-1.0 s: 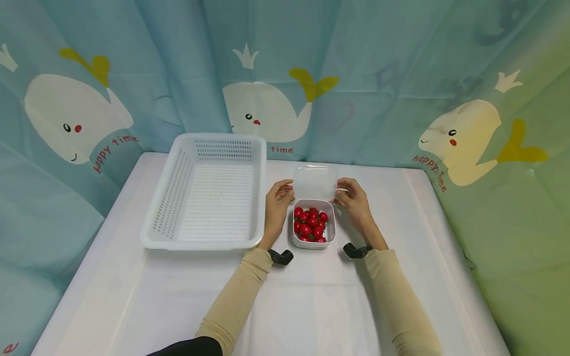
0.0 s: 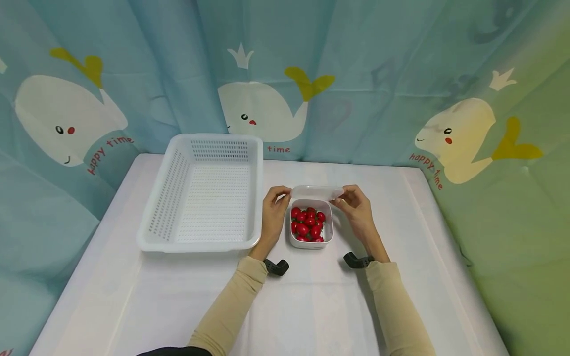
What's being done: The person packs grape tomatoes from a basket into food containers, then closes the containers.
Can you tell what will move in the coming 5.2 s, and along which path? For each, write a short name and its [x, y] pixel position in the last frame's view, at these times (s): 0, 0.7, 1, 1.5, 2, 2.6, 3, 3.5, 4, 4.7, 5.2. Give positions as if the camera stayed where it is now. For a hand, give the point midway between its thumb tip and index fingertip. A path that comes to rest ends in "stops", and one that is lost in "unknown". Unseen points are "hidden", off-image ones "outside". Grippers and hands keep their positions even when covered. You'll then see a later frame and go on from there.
translucent square plastic lid: [317, 193] [316, 210] [313, 214] [312, 218] stops
left hand: [291, 193] [291, 205] [290, 207] [288, 208] [287, 203] [292, 203] [290, 207] [285, 211] [283, 207] [284, 209] [287, 222]
right hand: [337, 197] [338, 209] [336, 214] [335, 217] [338, 206] [332, 209] [330, 203] [324, 199] [337, 207] [336, 215] [333, 205]

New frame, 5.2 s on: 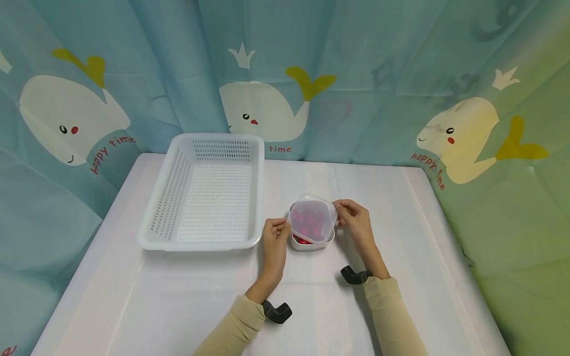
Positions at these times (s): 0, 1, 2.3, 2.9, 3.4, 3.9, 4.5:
left hand: [287, 222] [287, 225] [291, 216] [294, 206] [294, 206] [301, 215] [302, 216]
right hand: [334, 204] [330, 201] [329, 205] [326, 202] [325, 203] [325, 212] [320, 219]

